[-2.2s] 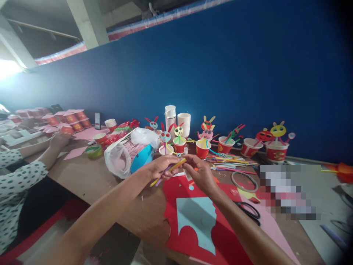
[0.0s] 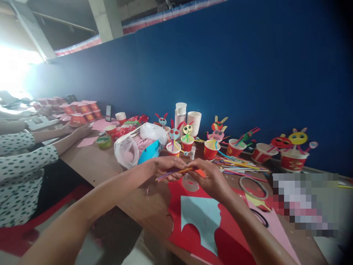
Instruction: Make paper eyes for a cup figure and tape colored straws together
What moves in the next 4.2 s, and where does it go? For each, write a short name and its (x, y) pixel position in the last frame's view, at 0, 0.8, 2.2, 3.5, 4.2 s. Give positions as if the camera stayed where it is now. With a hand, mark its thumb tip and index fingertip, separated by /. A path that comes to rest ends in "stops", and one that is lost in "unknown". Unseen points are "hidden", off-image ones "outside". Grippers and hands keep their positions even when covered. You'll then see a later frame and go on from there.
bunch of yellow and purple straws: (175, 173) (187, 168) (191, 156) (176, 166) (174, 172)
left hand: (189, 168)/(187, 173) (193, 170)/(197, 169) unknown
right hand: (189, 171)/(187, 169) (195, 166)/(193, 166) (195, 162)/(192, 157) (194, 162)/(191, 164) (194, 166)/(190, 155)

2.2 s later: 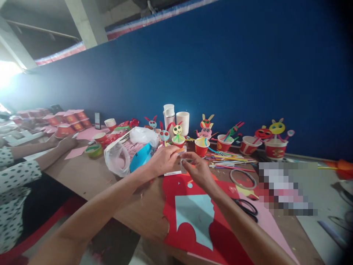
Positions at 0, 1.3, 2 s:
bunch of yellow and purple straws: (180, 156) (165, 167) (163, 174)
right hand: (183, 161)/(181, 156) (182, 161)/(180, 164) (182, 165)/(177, 155)

